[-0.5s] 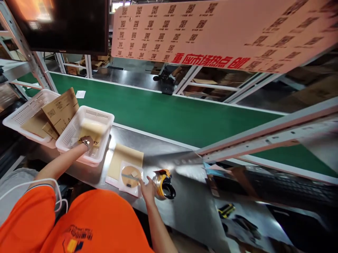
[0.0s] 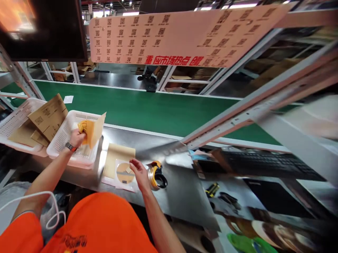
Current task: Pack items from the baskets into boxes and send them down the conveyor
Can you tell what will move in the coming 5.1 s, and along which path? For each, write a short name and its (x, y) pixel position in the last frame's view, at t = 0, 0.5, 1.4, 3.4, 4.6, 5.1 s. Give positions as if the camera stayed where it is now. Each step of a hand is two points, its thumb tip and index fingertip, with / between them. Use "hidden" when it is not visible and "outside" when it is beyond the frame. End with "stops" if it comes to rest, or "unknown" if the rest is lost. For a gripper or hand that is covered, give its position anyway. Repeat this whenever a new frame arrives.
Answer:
yellow pouch with black lettering: (92, 131) (121, 169) (123, 169) (112, 159) stops
white packet with round tan disc: (126, 174) (128, 178) (132, 184) (128, 180) (129, 176) (132, 182)
right hand: (131, 163)/(130, 160) (134, 165)/(133, 168) (137, 167)/(139, 163) (136, 182)/(132, 167) (130, 190)/(132, 166) (133, 188)/(135, 176)

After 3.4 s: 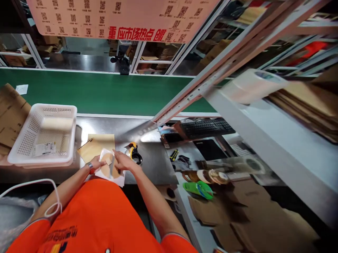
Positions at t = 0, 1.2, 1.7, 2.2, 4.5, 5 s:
white packet with round tan disc: (109, 166) (110, 162) (113, 166) (109, 164) (103, 163) (102, 162)
right hand: (116, 166)/(112, 153) (112, 174)/(111, 152) (114, 172)/(115, 160) (111, 170)/(113, 161) (104, 169)/(106, 159) (106, 170)/(105, 159)

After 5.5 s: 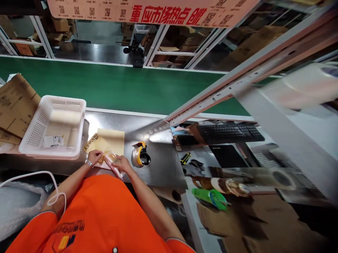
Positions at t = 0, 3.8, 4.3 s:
white packet with round tan disc: (110, 161) (106, 167) (107, 166)
left hand: (102, 154)/(103, 155) (101, 160)/(98, 160) (100, 158)/(100, 161)

